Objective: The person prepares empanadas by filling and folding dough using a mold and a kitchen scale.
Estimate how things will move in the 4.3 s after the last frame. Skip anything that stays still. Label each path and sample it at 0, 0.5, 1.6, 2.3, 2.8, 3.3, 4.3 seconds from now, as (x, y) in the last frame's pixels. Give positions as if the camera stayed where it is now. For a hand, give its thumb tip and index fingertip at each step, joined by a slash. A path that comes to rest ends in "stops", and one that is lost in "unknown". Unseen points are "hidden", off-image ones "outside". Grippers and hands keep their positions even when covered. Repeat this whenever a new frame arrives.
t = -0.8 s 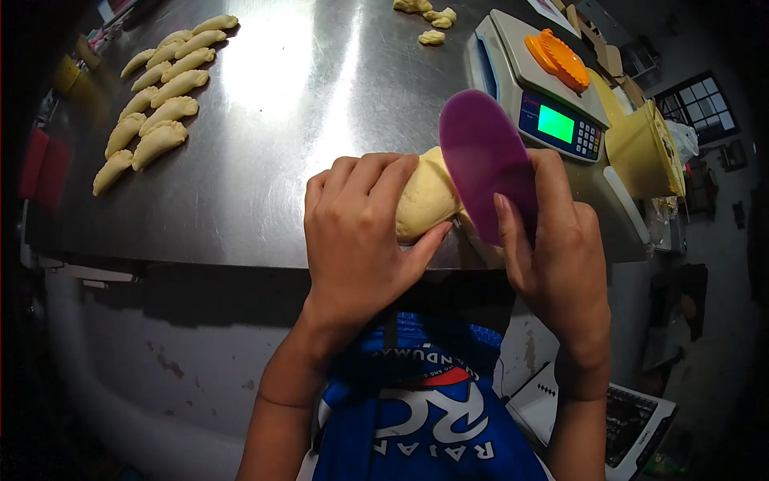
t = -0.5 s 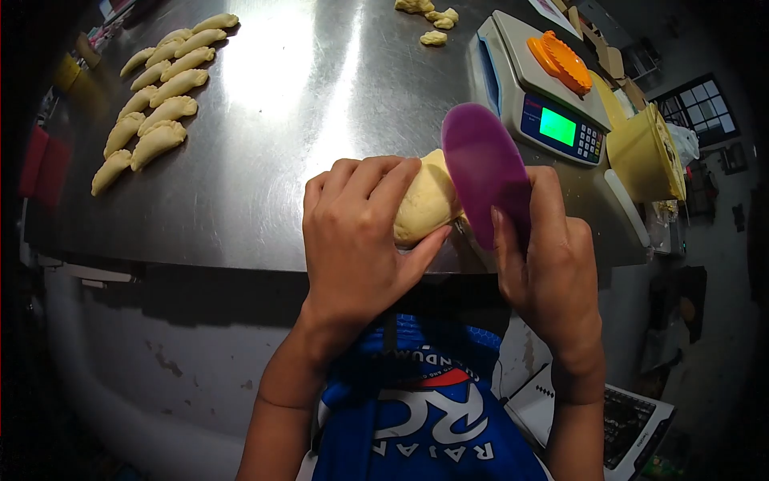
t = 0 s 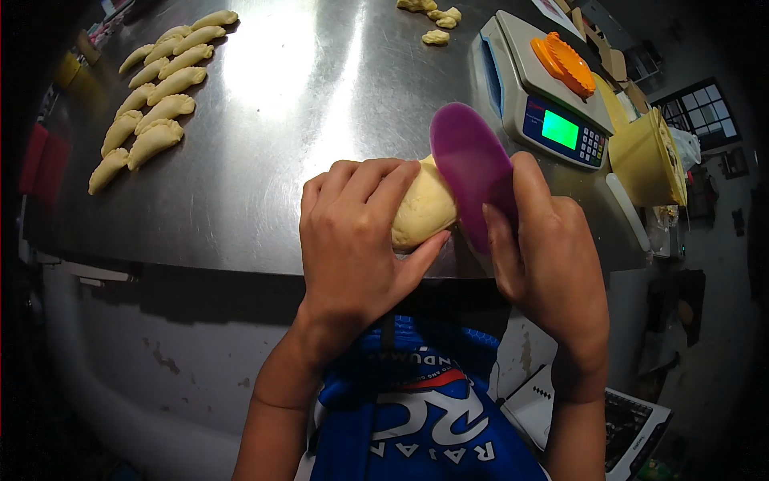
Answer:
purple plastic dough scraper: (473, 176) (446, 157) (547, 195) (577, 201) (577, 201) (555, 201) (450, 93)
half-moon dough slice: hidden hidden (466, 179) (473, 171) (468, 163) (470, 177) hidden
right hand: (487, 213)/(501, 182) (469, 195)/(483, 175) (545, 195)/(551, 160) (481, 192)/(453, 154) (471, 180)/(457, 146) (555, 207)/(567, 172) (485, 159)/(489, 120)

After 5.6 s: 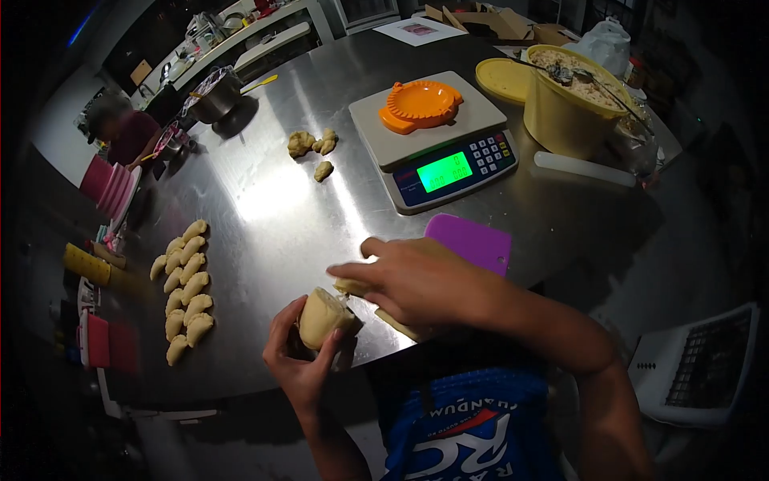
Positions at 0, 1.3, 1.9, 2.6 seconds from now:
half-moon dough slice: (354, 287) (401, 98) (401, 98) (418, 96)
oblong dough slice: (399, 322) (399, 322) (466, 236) (534, 194)
right hand: (374, 291)/(346, 260) (401, 196)/(392, 159) (480, 256)/(465, 221) (430, 95)/(428, 68)

